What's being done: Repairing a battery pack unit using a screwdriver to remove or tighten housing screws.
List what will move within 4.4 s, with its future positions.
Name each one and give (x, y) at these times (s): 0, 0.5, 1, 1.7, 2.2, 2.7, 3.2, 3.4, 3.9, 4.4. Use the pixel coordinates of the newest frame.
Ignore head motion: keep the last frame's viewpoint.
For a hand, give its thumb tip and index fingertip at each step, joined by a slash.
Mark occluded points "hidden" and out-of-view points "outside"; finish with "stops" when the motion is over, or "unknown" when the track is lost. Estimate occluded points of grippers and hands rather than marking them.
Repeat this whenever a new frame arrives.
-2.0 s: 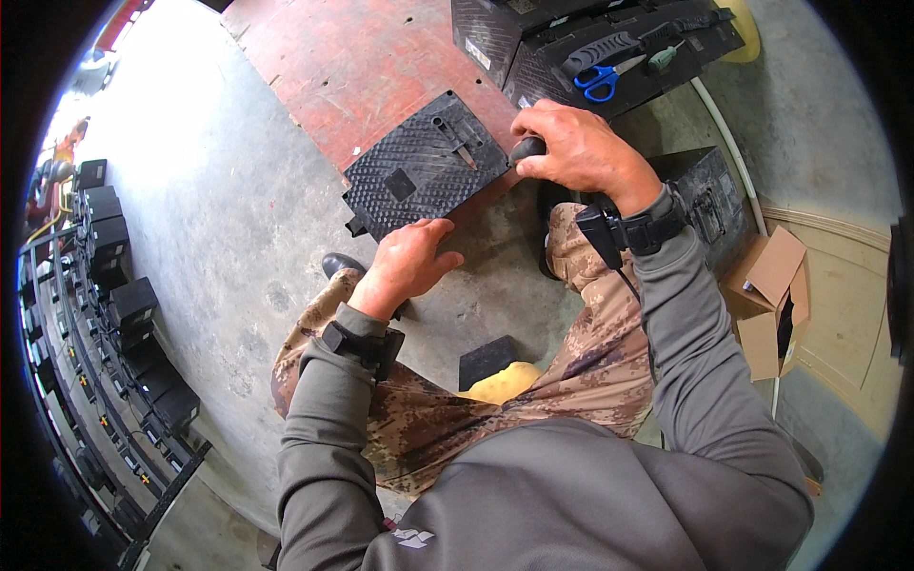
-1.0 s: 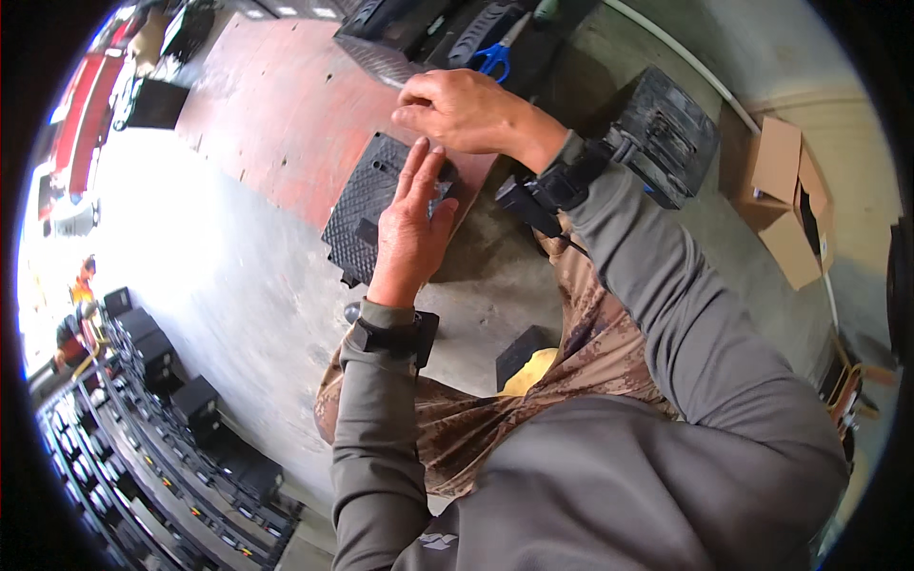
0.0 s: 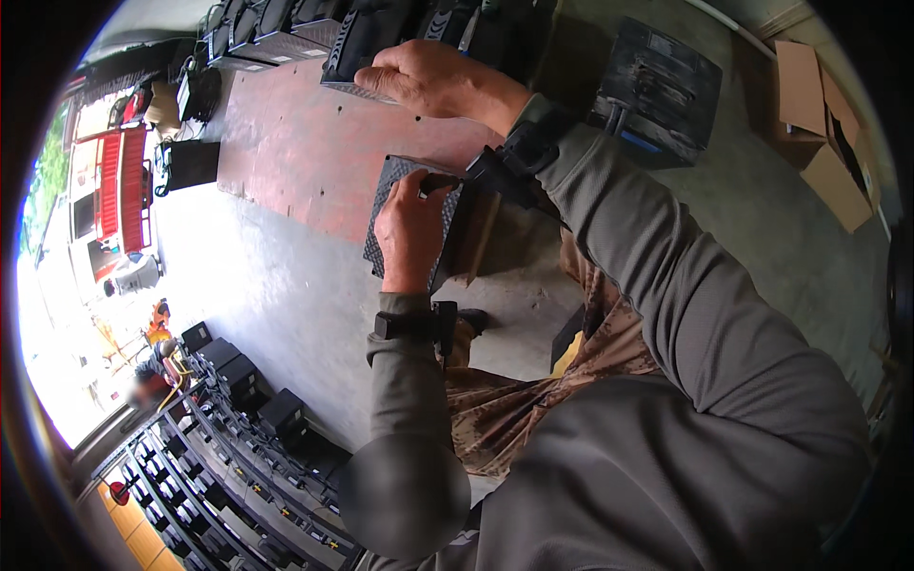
black and orange screwdriver: (434, 183) (436, 183) (437, 184) (437, 184) (437, 184) (448, 172) (445, 172) (445, 177) (452, 172) (453, 168)
left hand: (442, 189)/(424, 176) (449, 167)/(451, 116) (330, 316)/(374, 235) (334, 342)/(367, 267) (324, 342)/(352, 275) (316, 284)/(350, 241) (312, 262)/(343, 236) (322, 255)/(350, 234) (377, 244)/(377, 235) (383, 244)/(382, 233)
right hand: (355, 85)/(378, 90) (419, 162)/(413, 118) (543, 104)/(458, 135) (517, 110)/(458, 146) (445, 110)/(425, 131) (445, 178)/(439, 160) (446, 179)/(441, 164) (457, 187)/(436, 168) (462, 170)/(440, 159) (451, 173)/(443, 152)

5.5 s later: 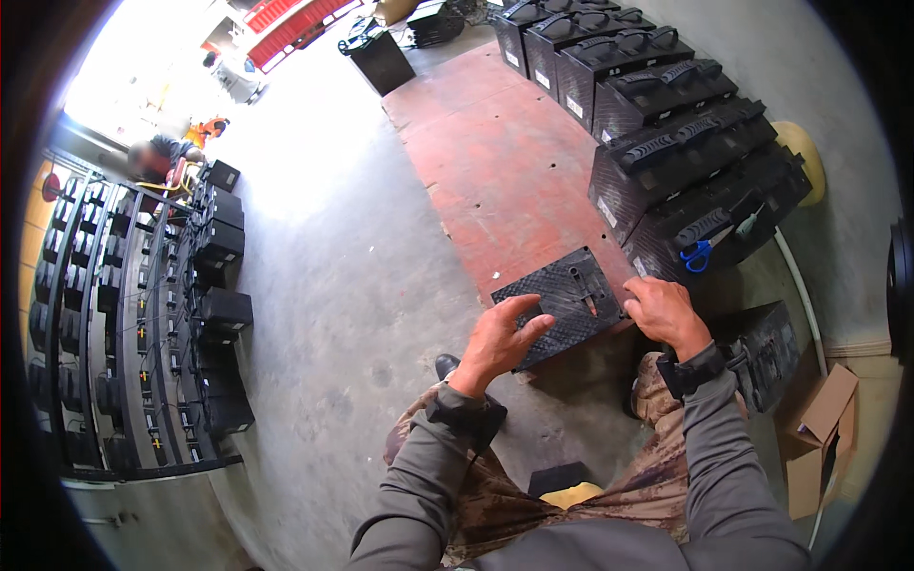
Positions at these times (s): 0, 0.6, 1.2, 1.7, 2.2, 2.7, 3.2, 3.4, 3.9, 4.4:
right hand: (627, 304)/(633, 292) (629, 300)/(636, 287) (634, 304)/(639, 280) (634, 310)/(636, 284) (633, 316)/(630, 287) (641, 307)/(630, 291) (647, 309)/(631, 292) (633, 304)/(640, 290) stops

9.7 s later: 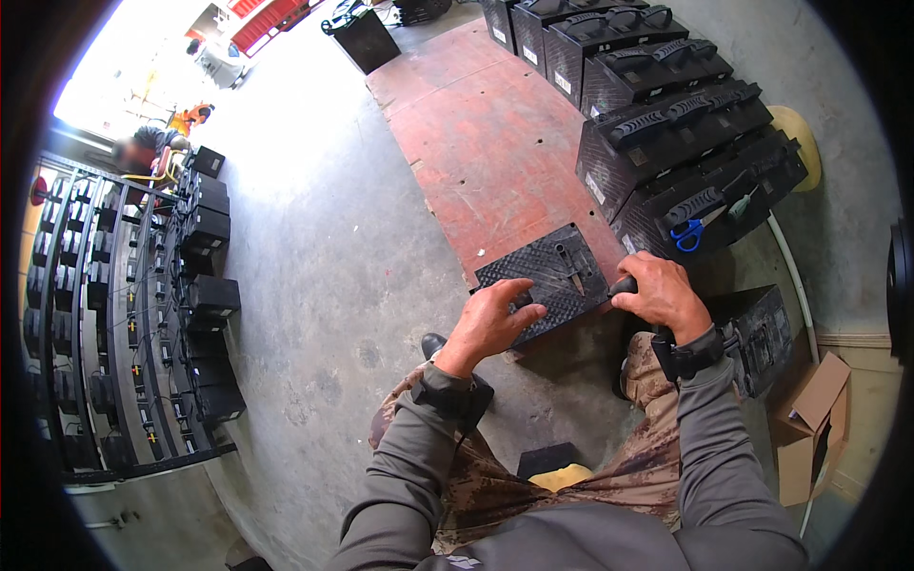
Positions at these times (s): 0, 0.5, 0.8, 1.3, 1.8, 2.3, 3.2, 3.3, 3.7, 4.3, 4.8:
black and orange screwdriver: (623, 287) (623, 284) (620, 288) (621, 289) (622, 288) (622, 285) (624, 276) (624, 275) (626, 266) (623, 270) (617, 271)
right hand: (619, 294)/(630, 278) (624, 294)/(629, 276) (623, 291)/(619, 273) (622, 294)/(624, 274) (621, 291)/(625, 274) (621, 291)/(628, 276) (619, 264)/(624, 253) (620, 264)/(626, 254) (624, 272)/(619, 250) (617, 277)/(624, 256) (614, 279)/(617, 260)

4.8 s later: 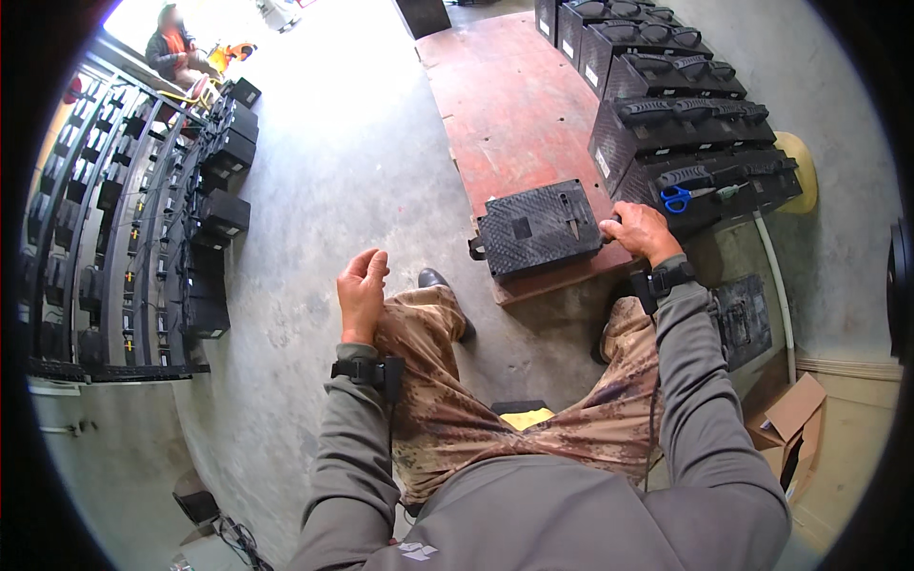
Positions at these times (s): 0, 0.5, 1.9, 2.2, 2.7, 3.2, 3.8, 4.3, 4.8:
left hand: (381, 253)/(380, 250) (478, 287)/(466, 259) (557, 333)/(568, 300) (557, 333)/(569, 299) (563, 337)/(575, 303) (564, 337)/(575, 306) (560, 335)/(572, 303) stops

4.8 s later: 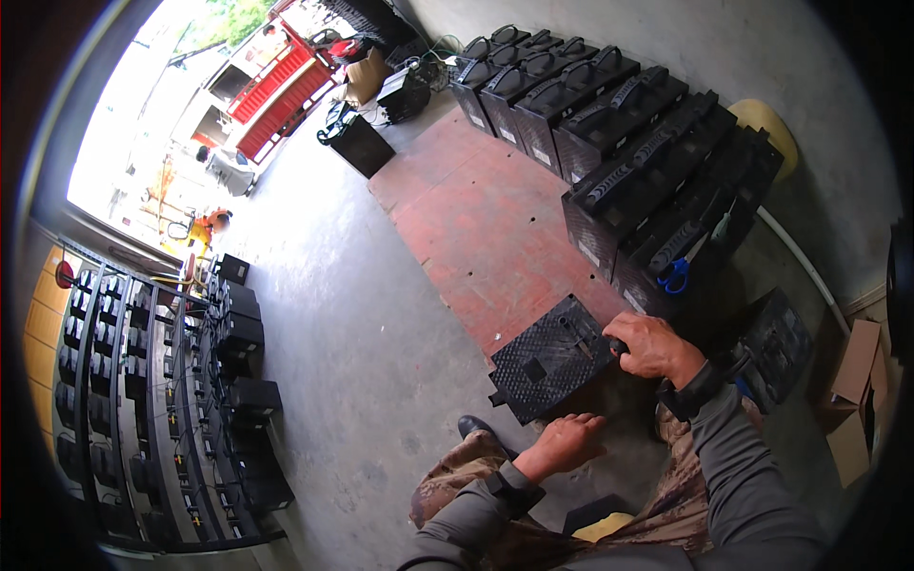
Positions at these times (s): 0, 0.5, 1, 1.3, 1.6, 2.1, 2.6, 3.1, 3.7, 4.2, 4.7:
right hand: (619, 352)/(610, 335) (621, 352)/(620, 334) (620, 353)/(629, 334) (628, 353)/(631, 336) (624, 356)/(626, 336) (624, 354)/(625, 334) (626, 353)/(620, 330) (631, 351)/(624, 328) (629, 351)/(625, 331) stops

